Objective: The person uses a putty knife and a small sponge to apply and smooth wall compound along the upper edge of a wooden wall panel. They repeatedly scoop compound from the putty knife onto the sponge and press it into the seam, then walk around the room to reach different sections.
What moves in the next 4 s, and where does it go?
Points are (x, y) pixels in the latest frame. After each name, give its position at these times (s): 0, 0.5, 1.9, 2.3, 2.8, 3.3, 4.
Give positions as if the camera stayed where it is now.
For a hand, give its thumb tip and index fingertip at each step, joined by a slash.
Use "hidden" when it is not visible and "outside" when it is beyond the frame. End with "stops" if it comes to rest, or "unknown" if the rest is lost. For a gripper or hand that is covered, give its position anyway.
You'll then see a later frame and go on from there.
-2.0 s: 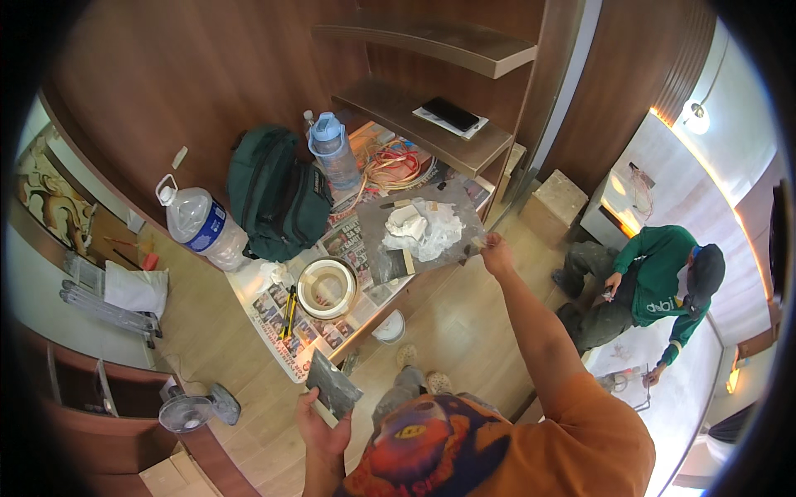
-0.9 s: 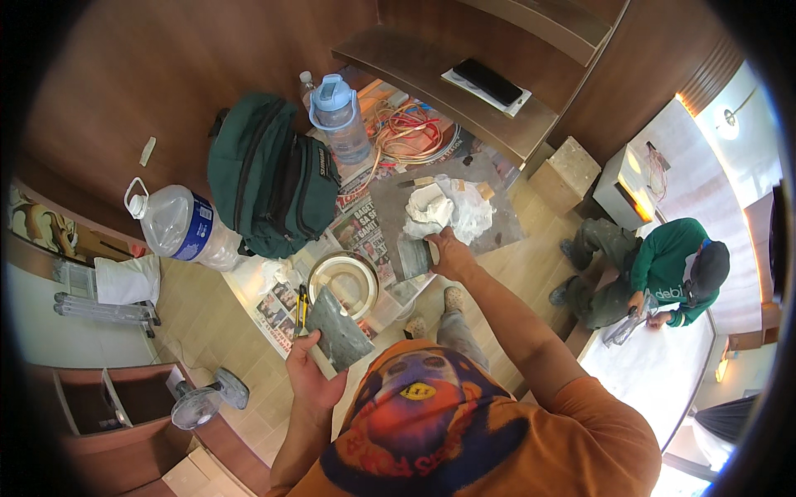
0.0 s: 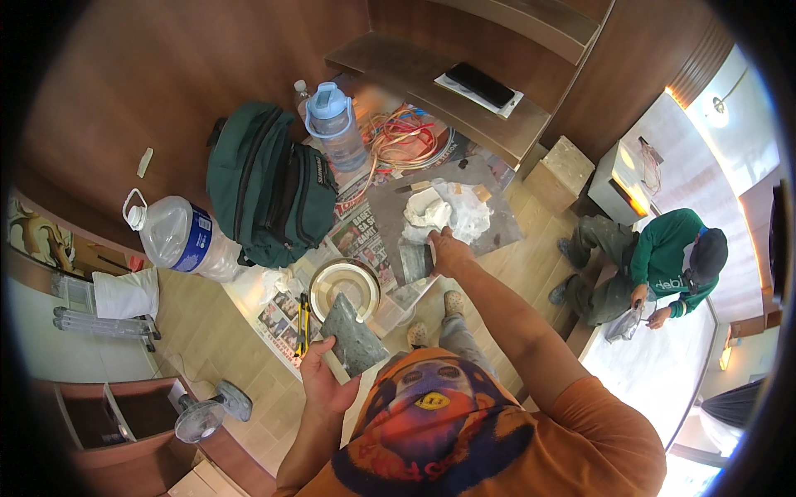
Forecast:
wide grey putty knife with pale grip: (352, 339) (348, 332) (418, 289) (424, 279) (429, 270) (418, 261) (413, 276)
wide dark putty knife with pale grip: (418, 260) (431, 261) (469, 283) (477, 249) (469, 289) (461, 283) (476, 252)
left hand: (328, 338)/(340, 316) (323, 334)/(337, 311) (405, 316)/(426, 284) (410, 293)/(407, 258) (419, 277)/(416, 242) (403, 262)/(406, 237) (397, 267)/(407, 299)
right hand: (435, 277)/(433, 242) (444, 266)/(450, 249) (495, 275)/(474, 253) (493, 257)/(517, 215) (483, 278)/(477, 258) (476, 288)/(473, 273) (453, 264)/(455, 231)

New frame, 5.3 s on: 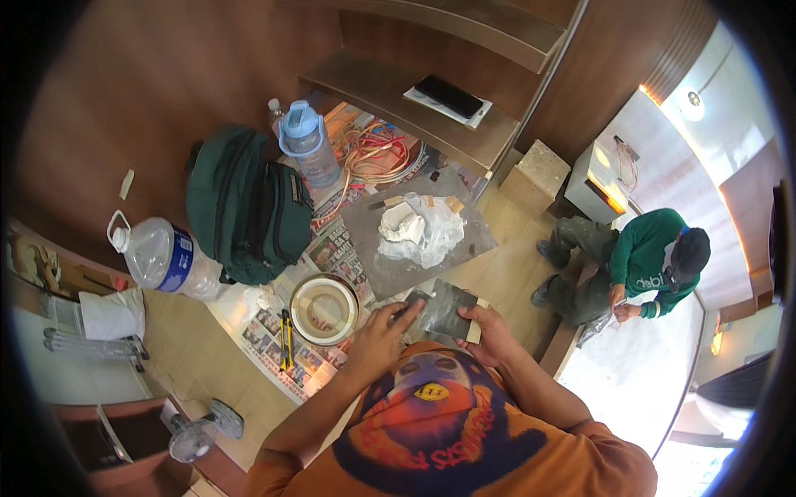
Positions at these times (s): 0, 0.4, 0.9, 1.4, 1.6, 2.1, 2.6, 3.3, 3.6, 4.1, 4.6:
wide grey putty knife with pale grip: (417, 307) (412, 307) (414, 303) (413, 299) (414, 299) (407, 281) (411, 262) (432, 265) (396, 278) (402, 291) (404, 289)
wide dark putty knife with pale grip: (450, 312) (445, 232) (425, 248) (419, 234) (415, 244) (433, 216) (434, 243) (456, 245) (434, 243) (422, 224) (426, 232)
left hand: (400, 336)/(419, 307) (403, 297)/(400, 293) (411, 290)/(392, 278) (411, 289)/(393, 278) (410, 290)/(392, 278) (393, 275)/(393, 271) (390, 249)/(400, 230) (405, 255)/(409, 245) (377, 274)/(382, 265) (389, 286)/(391, 283) (387, 284)/(386, 286)
right hand: (465, 306)/(456, 295) (451, 237)/(436, 226) (443, 254)/(422, 248) (437, 243)/(415, 241) (433, 247)/(411, 245) (447, 224)/(434, 209) (459, 261)/(439, 250) (459, 261)/(442, 237) (465, 241)/(442, 222) (443, 230)/(416, 225) (445, 234)/(422, 233)

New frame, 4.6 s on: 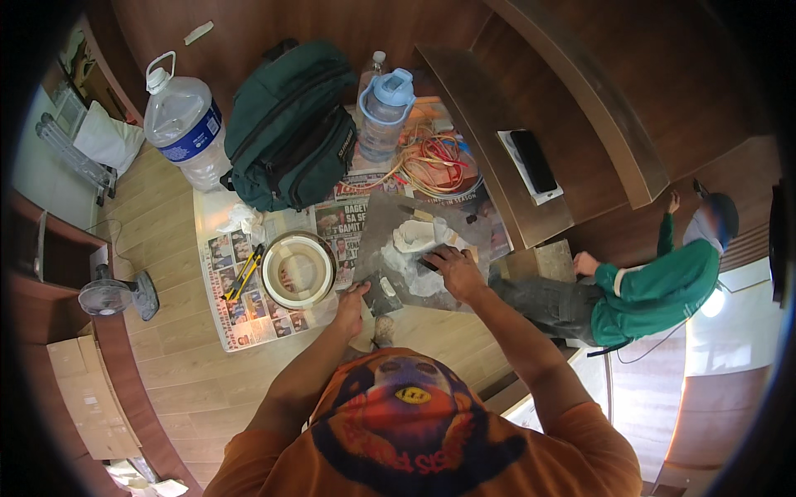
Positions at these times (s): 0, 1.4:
wide grey putty knife with pale grip: (378, 294) (409, 285)
wide dark putty knife with pale grip: (432, 260) (435, 285)
left hand: (367, 282)/(364, 281) (394, 264)/(408, 260)
right hand: (447, 272)/(428, 258) (438, 320)/(429, 304)

